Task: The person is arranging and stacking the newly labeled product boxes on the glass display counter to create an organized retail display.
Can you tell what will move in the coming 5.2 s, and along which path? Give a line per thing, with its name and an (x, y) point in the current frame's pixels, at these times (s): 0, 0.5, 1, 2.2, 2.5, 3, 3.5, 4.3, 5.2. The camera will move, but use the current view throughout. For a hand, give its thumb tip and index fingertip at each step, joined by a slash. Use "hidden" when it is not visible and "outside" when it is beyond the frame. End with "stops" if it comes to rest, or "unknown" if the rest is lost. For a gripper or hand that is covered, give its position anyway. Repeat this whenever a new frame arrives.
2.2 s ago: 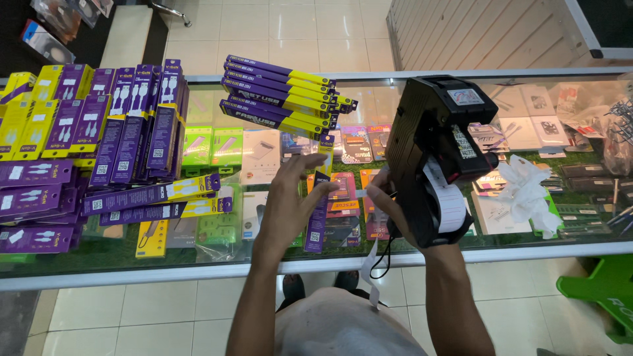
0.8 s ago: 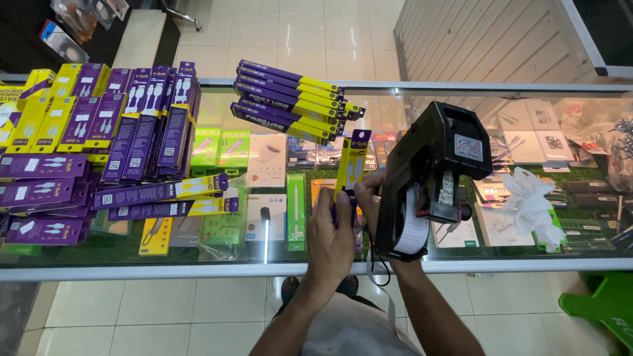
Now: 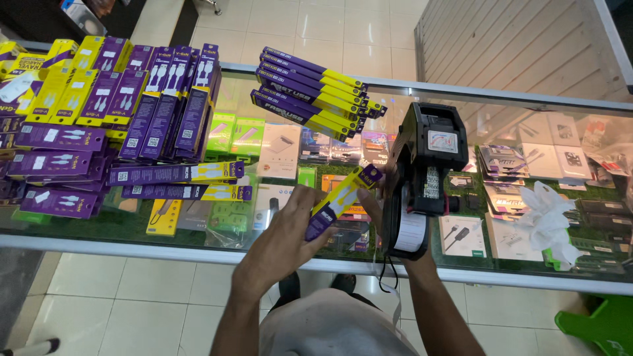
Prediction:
black price label gun: (423, 178) (391, 179) (386, 183) (403, 185) (407, 189) (410, 190) (405, 186) (418, 196) (468, 184)
purple and yellow cable box: (336, 206) (218, 205) (199, 194) (181, 193) stops
left hand: (333, 229)/(328, 191) (217, 215)/(241, 188) (256, 216)/(274, 188) (244, 207)/(242, 180) (252, 182)/(228, 160) (270, 194)/(237, 162) (348, 164)/(348, 142) (366, 156)/(368, 148) (386, 220)/(378, 157)
right hand: (359, 189)/(368, 188) (352, 197)/(360, 192) (350, 204)/(355, 197) (358, 213)/(351, 215) (359, 213)/(356, 209) (374, 208)/(370, 196) (365, 206)/(376, 242) (407, 249)/(401, 264) (383, 217)/(400, 222)

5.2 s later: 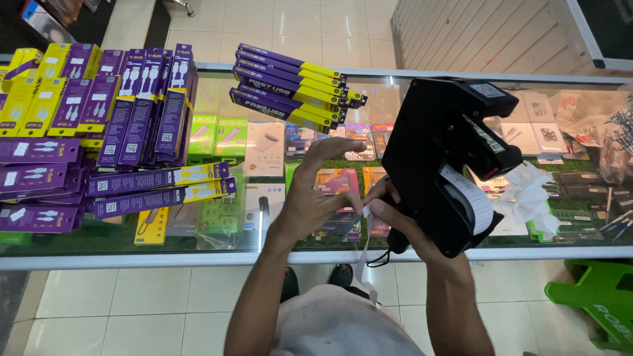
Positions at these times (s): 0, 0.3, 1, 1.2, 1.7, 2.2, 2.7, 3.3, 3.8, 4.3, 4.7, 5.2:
black price label gun: (447, 163) (450, 158) (450, 165) (448, 165) (446, 166) (404, 167) (417, 163) (420, 167) (414, 182) (396, 172) (386, 171) (390, 172)
purple and yellow cable box: hidden hidden (280, 130) (289, 155) (310, 181) (336, 185) (350, 183) (355, 175) (343, 173) (284, 182) (186, 203) (165, 193)
left hand: (372, 205)/(359, 144) (359, 188)/(354, 141) (289, 153)/(303, 135) (298, 175)/(311, 160) (304, 198)/(306, 170) (339, 198)/(324, 187) (356, 199)/(336, 164) (343, 184)/(348, 166) (340, 182)/(341, 168) (291, 199)/(278, 167) (208, 211)/(212, 185) (174, 210)/(187, 180)
right hand: (369, 202)/(386, 206) (375, 194)/(386, 190) (389, 197)/(386, 199) (387, 196)/(384, 198) (379, 197)/(379, 200) (360, 198)/(354, 198) (350, 183)/(356, 182) (352, 179)/(345, 186) (348, 179)/(347, 177) (336, 188)/(339, 175) (331, 188)/(333, 178) (345, 188)/(348, 180)

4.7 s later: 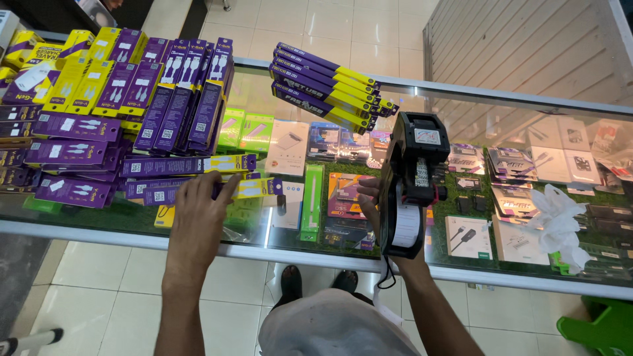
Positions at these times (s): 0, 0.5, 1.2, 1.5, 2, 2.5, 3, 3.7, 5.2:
black price label gun: (412, 182) (418, 184) (416, 180) (424, 178) (424, 176) (422, 183) (427, 191) (450, 181) (436, 172)
purple and yellow cable box: (213, 192) (193, 180) stops
purple and yellow cable box: hidden hidden hidden (332, 141) (335, 184) (348, 184) (359, 187) (359, 187) (339, 185)
left hand: (231, 202)/(237, 177) (199, 197)/(215, 169) (342, 119)/(347, 103) (348, 159)/(356, 154) (361, 197)/(337, 163) (357, 180)/(343, 161) (377, 157)/(383, 140) (374, 160)/(367, 136) (340, 199)/(328, 170)
right hand: (355, 193)/(357, 183) (369, 195)/(373, 187) (387, 189)/(388, 203) (388, 186)/(391, 208) (385, 192)/(392, 229) (380, 203)/(384, 231) (413, 243)/(411, 253) (409, 220)/(407, 230) (365, 196)/(380, 185)

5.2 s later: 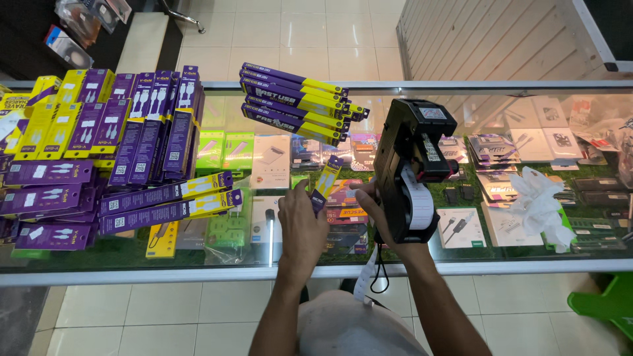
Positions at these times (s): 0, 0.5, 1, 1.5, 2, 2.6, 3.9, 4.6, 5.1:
black price label gun: (412, 170) (415, 178) (419, 193) (417, 196) (391, 189) (389, 189) (395, 185) (395, 183) (394, 194)
purple and yellow cable box: (318, 196) (330, 197) (346, 197) (308, 208) (202, 189) (164, 191) stops
purple and yellow cable box: hidden hidden hidden hidden hidden hidden (329, 174) (338, 191) (336, 197)
left hand: (321, 209)/(306, 181) (321, 186)/(330, 169) (340, 197)/(354, 177) (326, 195)/(299, 165) (231, 192)/(235, 163) (189, 205)/(206, 165) (340, 188)/(320, 169) (335, 175)/(327, 161) (333, 167)/(333, 142)
right hand: (346, 203)/(361, 189) (335, 188)/(353, 177) (359, 206)/(355, 210) (352, 203)/(350, 204) (343, 198)/(343, 197) (349, 202)/(351, 197) (358, 200)/(361, 221) (359, 204)/(372, 237) (368, 240)/(375, 258)

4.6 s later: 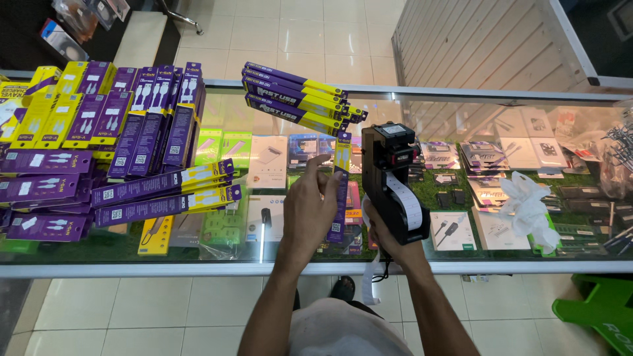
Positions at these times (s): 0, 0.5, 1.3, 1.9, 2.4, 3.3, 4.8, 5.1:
black price label gun: (394, 183) (394, 192) (419, 193) (444, 189) (450, 182) (449, 189) (441, 186) (413, 178)
purple and yellow cable box: (339, 188) (340, 191) (340, 191) (340, 191) (340, 184) (369, 190) (311, 219) (281, 216)
left hand: (337, 172)/(329, 159) (338, 162)/(340, 137) (341, 177)/(340, 163) (377, 230)/(368, 168) (354, 189)/(330, 180) (360, 201)/(372, 204) (303, 222)/(337, 201) (302, 221)/(317, 192)
right hand: (358, 203)/(370, 235) (368, 236)/(374, 253) (380, 238)/(386, 244) (366, 223)/(380, 231) (375, 196)/(389, 204) (370, 198)/(378, 203) (365, 193)/(364, 184) (348, 187)/(355, 181)

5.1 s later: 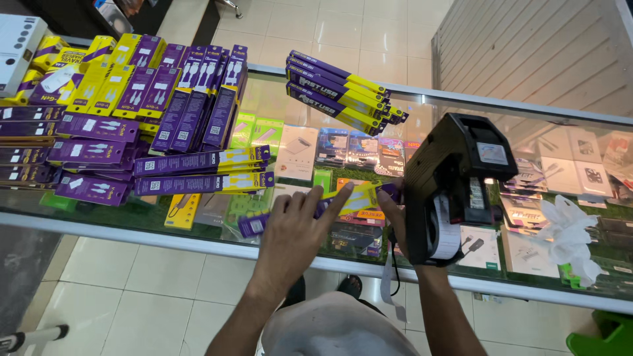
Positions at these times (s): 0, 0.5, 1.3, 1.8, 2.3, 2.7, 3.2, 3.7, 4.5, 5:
black price label gun: (455, 186) (408, 194) (436, 196) (436, 196) (436, 191) (453, 197) (459, 194) (446, 189) (441, 194) (442, 192)
purple and yellow cable box: (316, 207) (201, 182) stops
stack of purple and yellow boxes: (340, 93) (340, 93) (340, 93) (339, 95) (341, 91) (341, 91) (344, 111) (346, 114) stops
purple and yellow cable box: hidden hidden hidden hidden hidden hidden hidden hidden (335, 145) (339, 189)
left hand: (333, 214)/(355, 187) (214, 196)/(242, 168) (346, 125)/(359, 87) (347, 122)/(349, 120) (338, 119)/(350, 97) (389, 58)/(371, 39) (390, 70)/(352, 85) (340, 129)/(351, 89) (339, 160)/(348, 131) (242, 193)/(271, 137)
right hand: (384, 186)/(392, 181) (366, 197)/(374, 194) (382, 200)/(389, 204) (384, 199)/(391, 201) (388, 193)/(395, 195) (413, 207)/(416, 204) (413, 197)/(414, 198) (397, 195)/(399, 202) (384, 200)/(392, 216) (385, 201)/(392, 203)

